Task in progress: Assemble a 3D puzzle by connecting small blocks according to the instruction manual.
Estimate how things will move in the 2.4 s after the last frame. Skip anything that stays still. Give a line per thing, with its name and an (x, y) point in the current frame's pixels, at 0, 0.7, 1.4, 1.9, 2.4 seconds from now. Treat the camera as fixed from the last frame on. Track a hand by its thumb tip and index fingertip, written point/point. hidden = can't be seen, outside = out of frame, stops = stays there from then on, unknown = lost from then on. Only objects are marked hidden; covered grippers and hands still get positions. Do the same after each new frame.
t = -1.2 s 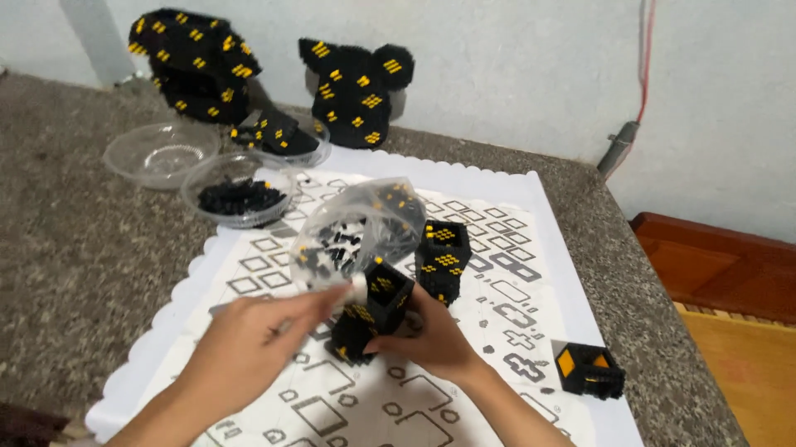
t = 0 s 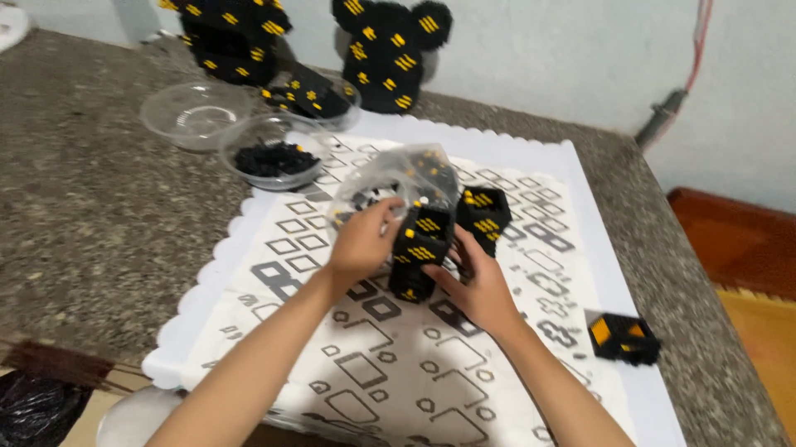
small white plastic tool: (398, 211) (343, 180) (369, 213) (386, 232) (390, 226)
left hand: (402, 224)/(407, 208) (353, 171)/(361, 182) (395, 222)/(385, 216) (398, 235)/(392, 221) (391, 238)/(397, 224)
right hand: (423, 271)/(438, 218) (422, 275)/(437, 219) (423, 279)/(435, 225) (426, 282)/(442, 229) (426, 283)/(441, 233)

